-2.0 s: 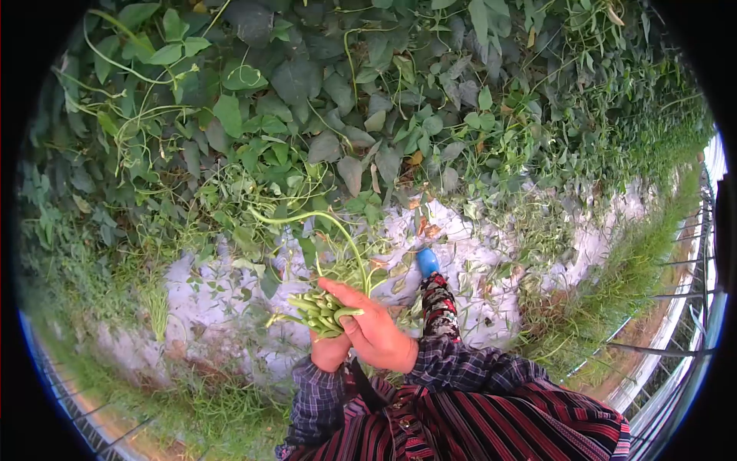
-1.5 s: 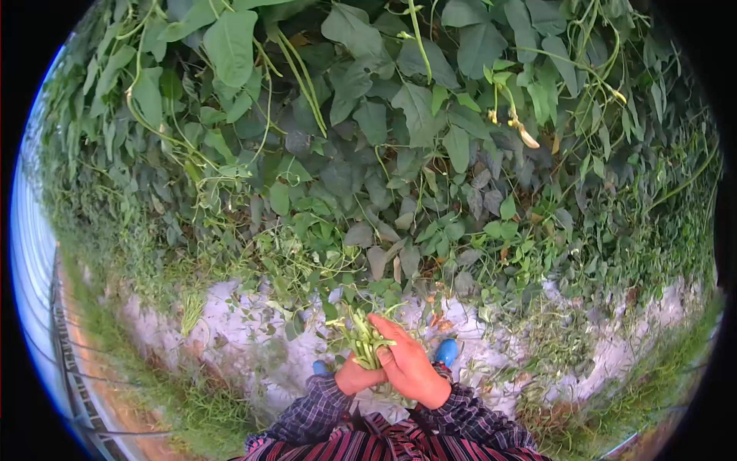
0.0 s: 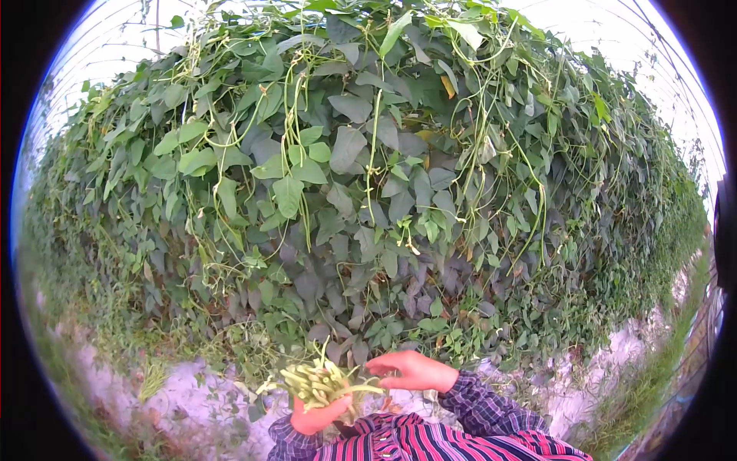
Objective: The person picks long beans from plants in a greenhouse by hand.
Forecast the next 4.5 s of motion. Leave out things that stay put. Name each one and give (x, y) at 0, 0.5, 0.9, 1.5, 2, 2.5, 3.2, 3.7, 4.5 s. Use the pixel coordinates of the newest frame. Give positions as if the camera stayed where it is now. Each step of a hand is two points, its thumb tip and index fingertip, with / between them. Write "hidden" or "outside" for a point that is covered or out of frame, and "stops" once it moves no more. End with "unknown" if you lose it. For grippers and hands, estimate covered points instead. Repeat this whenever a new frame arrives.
bunch of long green beans: (319, 384) (307, 408) (359, 429) (372, 435) (326, 448) (314, 437) (307, 445) (295, 460) outside
long green bean: hidden hidden hidden (482, 163) (479, 191) (478, 202) (411, 195) (357, 191) (313, 191)
left hand: (348, 400)/(344, 388) (342, 417)/(331, 406) (401, 425)/(388, 417) (408, 431)/(393, 422) (363, 444)/(349, 436) (349, 436)/(336, 427) (344, 442)/(328, 434) (323, 455)/(309, 451) (310, 460)/(298, 456)
right hand: (382, 382)/(371, 365) (506, 122)/(501, 119) (476, 118)/(482, 125) (492, 95)/(490, 99) (470, 87)/(463, 84) (457, 111)/(453, 116) (348, 127)/(344, 126) (306, 104)/(302, 103) (274, 89)/(271, 89)

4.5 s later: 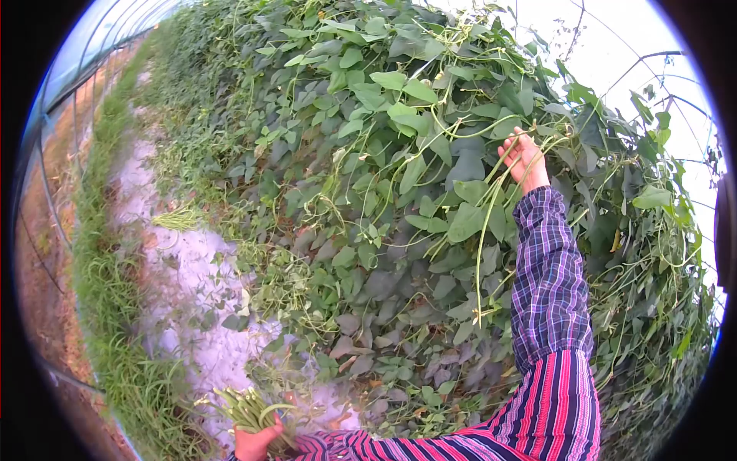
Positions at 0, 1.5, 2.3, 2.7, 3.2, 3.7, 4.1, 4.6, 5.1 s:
bunch of long green beans: (250, 413) (287, 392) outside outside outside outside outside outside outside
left hand: (277, 428)/(269, 415) (312, 409)/(308, 392) outside outside outside outside outside outside outside
right hand: (521, 133)/(517, 130) (306, 402)/(306, 374) outside outside outside outside outside outside outside

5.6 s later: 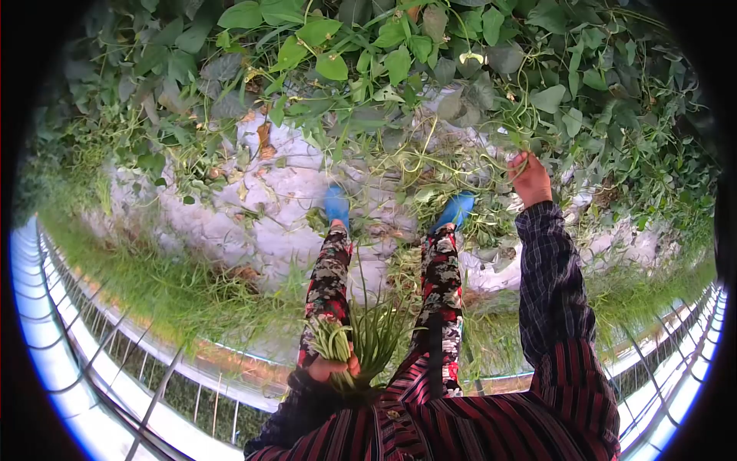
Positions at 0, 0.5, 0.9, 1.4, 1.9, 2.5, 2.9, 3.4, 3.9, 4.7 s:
bunch of long green beans: (342, 349) (346, 353) (350, 364) (333, 373) (323, 341) (322, 340) (327, 353) (338, 389) (394, 444) outside
thin bean vine stem: (424, 150) (424, 150) (424, 150) (424, 150) (417, 162) (427, 169) (449, 190) (394, 219) hidden hidden
left hand: (341, 368)/(350, 348) (352, 376)/(360, 353) (356, 388)/(364, 365) (339, 396)/(347, 371) (320, 365)/(333, 347) (318, 362)/(332, 343) (324, 375)/(335, 353) (342, 419)/(353, 394) (408, 460)/(415, 446) outside
right hand: (529, 153)/(525, 152) (501, 187)/(498, 189) (480, 193)/(476, 198) (461, 233)/(469, 214) (402, 187)/(401, 180) (407, 190)/(410, 191) (435, 226)/(432, 221) (349, 353)/(328, 317) (530, 343)/(531, 324) (590, 332)/(588, 314)

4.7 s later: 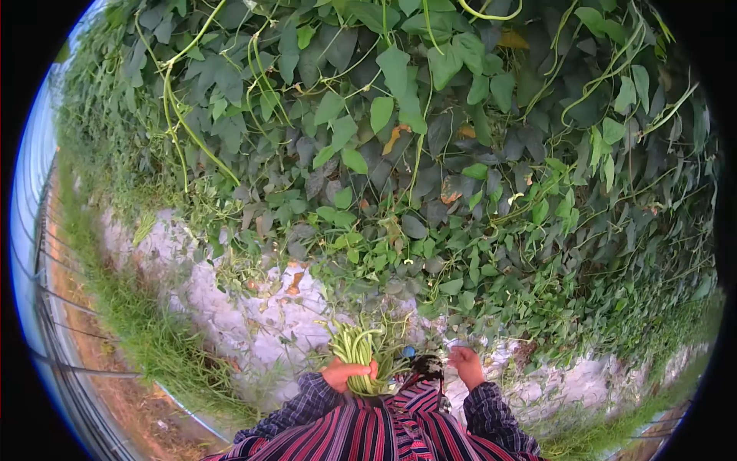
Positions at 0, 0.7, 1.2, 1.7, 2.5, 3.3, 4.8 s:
bunch of long green beans: (359, 350) (383, 369) (361, 372) (368, 364) (405, 353) (376, 346) (398, 361)
long green bean: (416, 168) (416, 168) (431, 211) (425, 241) (460, 268) (452, 258) hidden
left hand: (367, 370)/(372, 357) (392, 381)/(388, 373) (373, 385)/(371, 375) (374, 376)/(374, 366) (411, 365)/(409, 357) (385, 360)/(382, 352) (413, 370)/(410, 335)
right hand: (453, 352)/(451, 348) (420, 131)/(417, 126) (414, 147)/(408, 143) (418, 233)/(420, 220) (493, 226)/(491, 225) (442, 269)/(439, 260) (429, 381)/(409, 339)

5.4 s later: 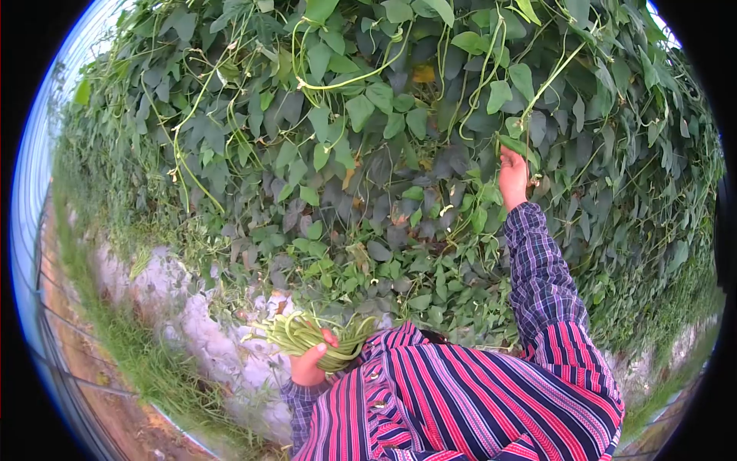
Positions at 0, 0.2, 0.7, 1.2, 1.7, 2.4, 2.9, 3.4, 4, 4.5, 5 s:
bunch of long green beans: (309, 340) (307, 337) (296, 336) (284, 342) (273, 345) (273, 345) (318, 323) hidden hidden hidden hidden
left hand: (323, 347)/(313, 324) (326, 346)/(317, 325) (313, 344)/(305, 324) (300, 353)/(294, 334) (298, 363)/(295, 342) (305, 364)/(303, 336) (310, 324)/(322, 309) unknown
right hand: (507, 161)/(505, 147) (495, 150)/(499, 143) (492, 128)/(487, 130) (489, 163)/(486, 152) (302, 312)/(297, 287) (273, 344)/(265, 327) (315, 311)/(312, 284) unknown

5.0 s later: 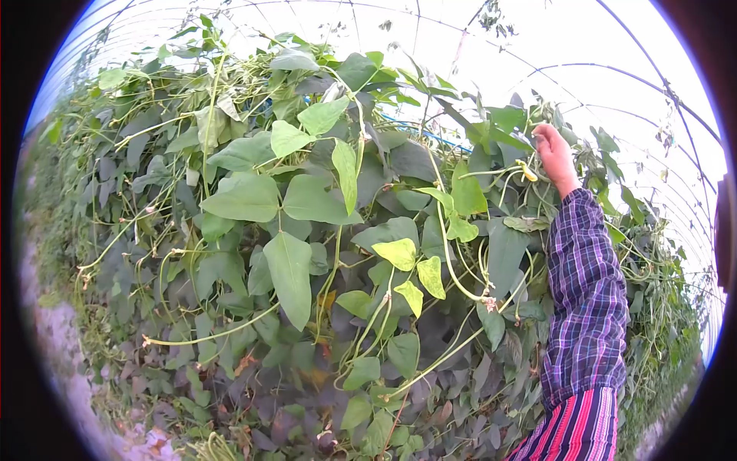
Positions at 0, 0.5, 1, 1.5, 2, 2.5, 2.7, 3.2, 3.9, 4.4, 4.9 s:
long green bean: hidden (601, 155) hidden outside outside outside outside (469, 439) (456, 438) (455, 458) outside

